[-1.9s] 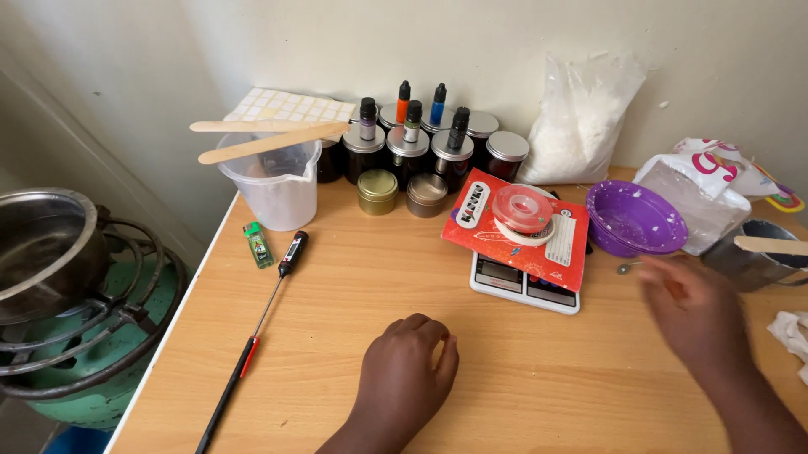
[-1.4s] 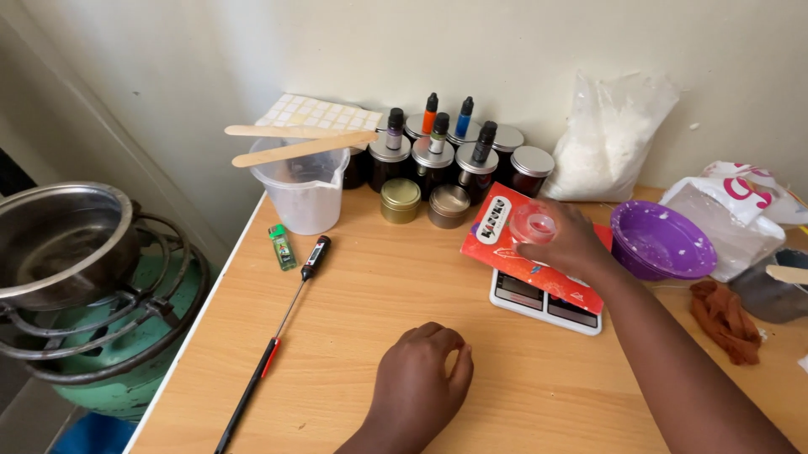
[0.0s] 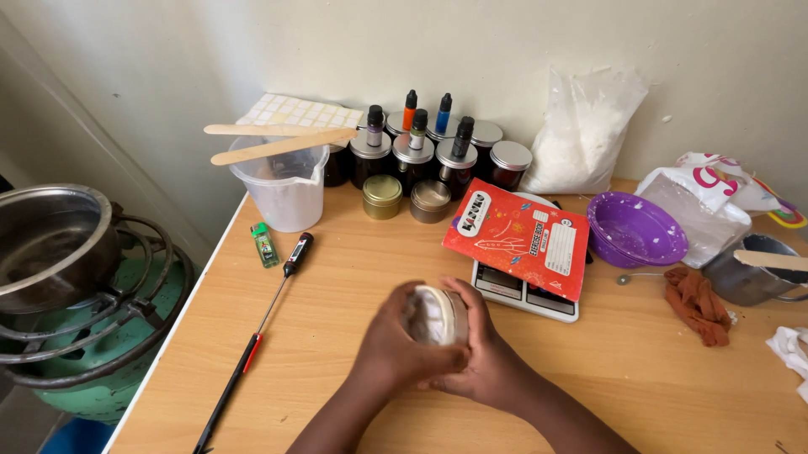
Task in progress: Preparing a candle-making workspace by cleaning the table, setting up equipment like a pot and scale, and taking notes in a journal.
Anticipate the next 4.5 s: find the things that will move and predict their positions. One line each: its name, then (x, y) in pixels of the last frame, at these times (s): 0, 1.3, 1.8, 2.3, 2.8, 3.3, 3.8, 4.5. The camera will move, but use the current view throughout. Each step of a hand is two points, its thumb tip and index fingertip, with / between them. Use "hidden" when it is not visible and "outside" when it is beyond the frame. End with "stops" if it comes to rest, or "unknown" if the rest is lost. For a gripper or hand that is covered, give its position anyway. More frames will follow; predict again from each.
stacked rolls of tape: (436, 317) (352, 225) stops
red exercise book: (518, 237) (516, 234) (441, 298) (481, 301) (477, 322) (476, 323) (468, 318) (457, 372)
left hand: (458, 346)/(425, 289) (469, 295)/(449, 271) (419, 314)/(406, 299) (441, 309)/(430, 291) (395, 276)/(445, 296) (348, 270)/(373, 278) (347, 279)/(360, 288) (420, 322)/(418, 298)
right hand: (422, 387)/(449, 283) (539, 296)/(529, 256) (414, 385)/(414, 355) (542, 273)/(511, 280) (553, 283)/(536, 278) (499, 397)/(480, 296) (536, 371)/(536, 309) (513, 413)/(519, 397)

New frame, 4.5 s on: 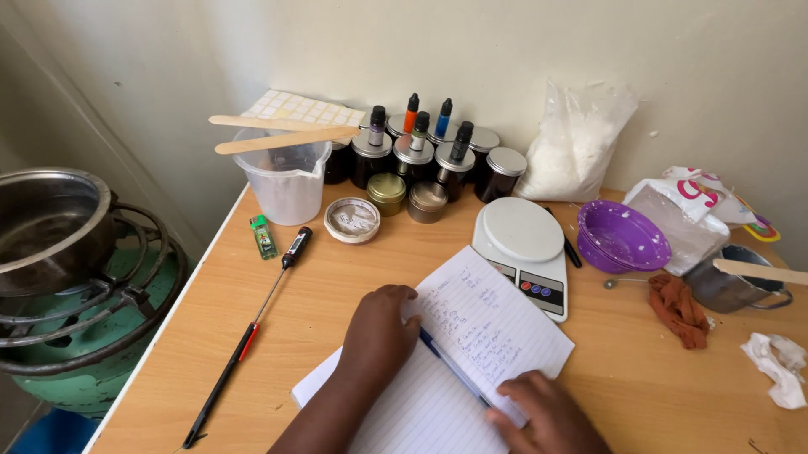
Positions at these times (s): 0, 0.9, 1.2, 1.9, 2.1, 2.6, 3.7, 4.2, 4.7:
red exercise book: (448, 366) (458, 375) (460, 373) (459, 374) (457, 374) (458, 374) (464, 376) (466, 368) (471, 371)
blue ballpoint pen: (454, 368) (578, 383) (578, 385) (567, 382) (570, 383) (577, 378) (621, 407) (626, 365) (624, 350)
left hand: (414, 317)/(413, 294) (434, 336)/(418, 300) (434, 336)/(418, 300) (432, 335)/(418, 301) (424, 322)/(420, 304) (440, 331)/(447, 308) (425, 285)/(412, 306) (416, 328)/(396, 322) (404, 341)/(403, 322)
right hand: (501, 409)/(506, 394) (563, 345)/(568, 334) (571, 341)/(575, 335) (564, 347)/(566, 340) (567, 345)/(571, 339) (577, 346)/(573, 343) (608, 347)/(614, 336) (598, 320)/(582, 323) (594, 326)/(595, 320)

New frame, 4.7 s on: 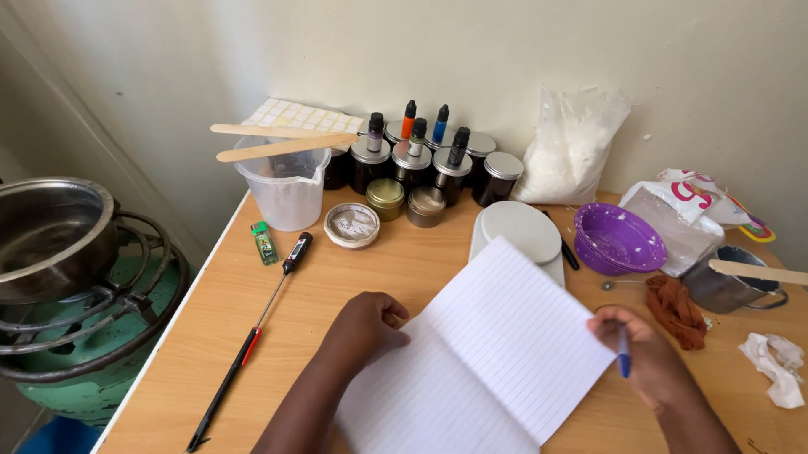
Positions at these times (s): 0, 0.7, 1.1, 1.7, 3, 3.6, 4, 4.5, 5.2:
red exercise book: (472, 372) (538, 338) stops
blue ballpoint pen: (624, 351) (597, 297) (514, 341) (504, 347) (506, 349) (508, 352) (508, 350) (509, 354) (512, 346)
left hand: (406, 343)/(405, 324) (432, 357)/(437, 340) (432, 359)/(433, 345) (436, 364)/(433, 358) (435, 365)/(432, 360) stops
right hand: (594, 327)/(595, 321) (551, 283)/(508, 306) (444, 356)/(460, 355) (437, 360)/(462, 366) (437, 361)/(462, 367) (438, 360)/(464, 367) (439, 359)/(464, 367) (441, 356)/(467, 363) (445, 349)/(470, 358)

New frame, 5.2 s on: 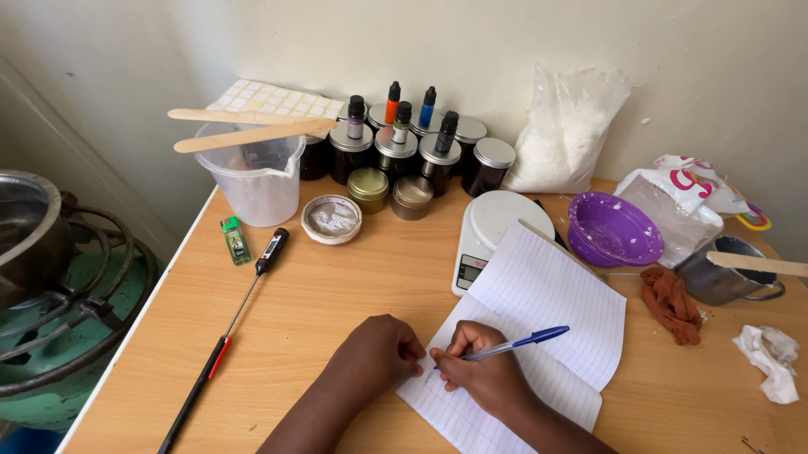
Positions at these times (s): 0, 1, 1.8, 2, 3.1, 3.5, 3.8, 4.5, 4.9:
right hand: (432, 351)/(458, 361) (426, 373)/(454, 377) (431, 365)/(458, 375) (433, 365)/(460, 374) (434, 361)/(462, 370) (439, 355)/(466, 365) (440, 356)/(464, 366) (439, 358)/(466, 367) (433, 372)/(458, 381)

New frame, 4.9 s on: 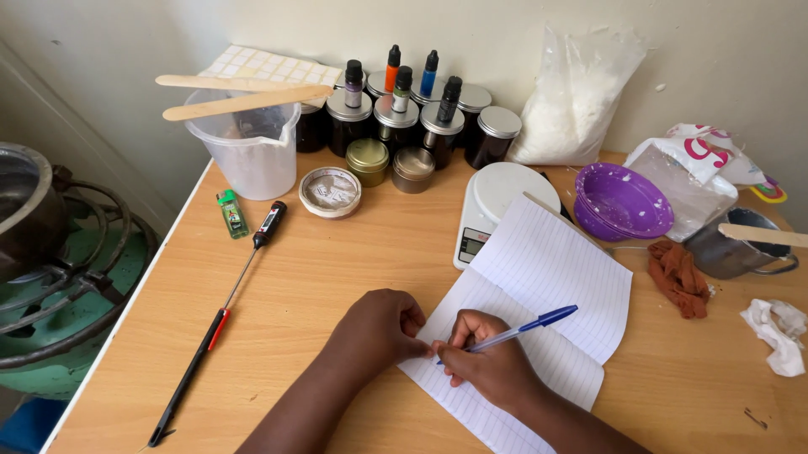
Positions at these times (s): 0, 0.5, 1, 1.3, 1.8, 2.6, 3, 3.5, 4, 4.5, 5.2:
blue ballpoint pen: (509, 334) (506, 335) (509, 331) (511, 335) (515, 329) (516, 326) (514, 324) (517, 326) (522, 319) (519, 319) (526, 315)
right hand: (433, 345)/(458, 354) (431, 348)/(457, 356) (432, 347)/(459, 354) (435, 343)/(461, 353) (434, 339)/(461, 350) (439, 335)/(466, 344) (438, 334)/(466, 344) (440, 331)/(467, 341) (441, 329)/(468, 340) (443, 328)/(472, 340) (447, 323)/(474, 335)

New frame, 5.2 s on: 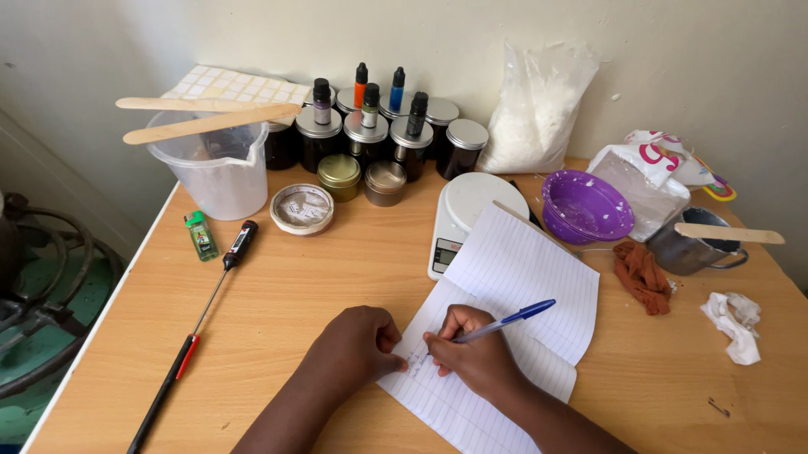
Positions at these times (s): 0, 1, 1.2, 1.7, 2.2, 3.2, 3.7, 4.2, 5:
blue ballpoint pen: (494, 325) (460, 319) (460, 345) (388, 440) stops
gold candle tin: (338, 180) (352, 175) (352, 172) (444, 293) (421, 305) (476, 278) (489, 300) (450, 340) (392, 281)
gold tin lid: (338, 169) (349, 162) (350, 160) (421, 288) (398, 303) (325, 276) (333, 294) (312, 301) (312, 301)
left hand: (402, 370)/(395, 348) (368, 181)/(323, 157) (366, 183)/(336, 165) (440, 318)/(434, 273) (415, 308)/(409, 293) (313, 240)/(333, 246) (364, 295)/(329, 272) (460, 394)/(455, 291) (423, 314)/(390, 248)
right hand: (423, 336)/(450, 346) (462, 374)/(483, 349) (469, 357)/(493, 343) (456, 259)/(414, 280) (430, 296)/(413, 283) (501, 264)/(457, 260) (507, 278)/(448, 267) (469, 303)/(429, 301) (435, 346)/(427, 301)

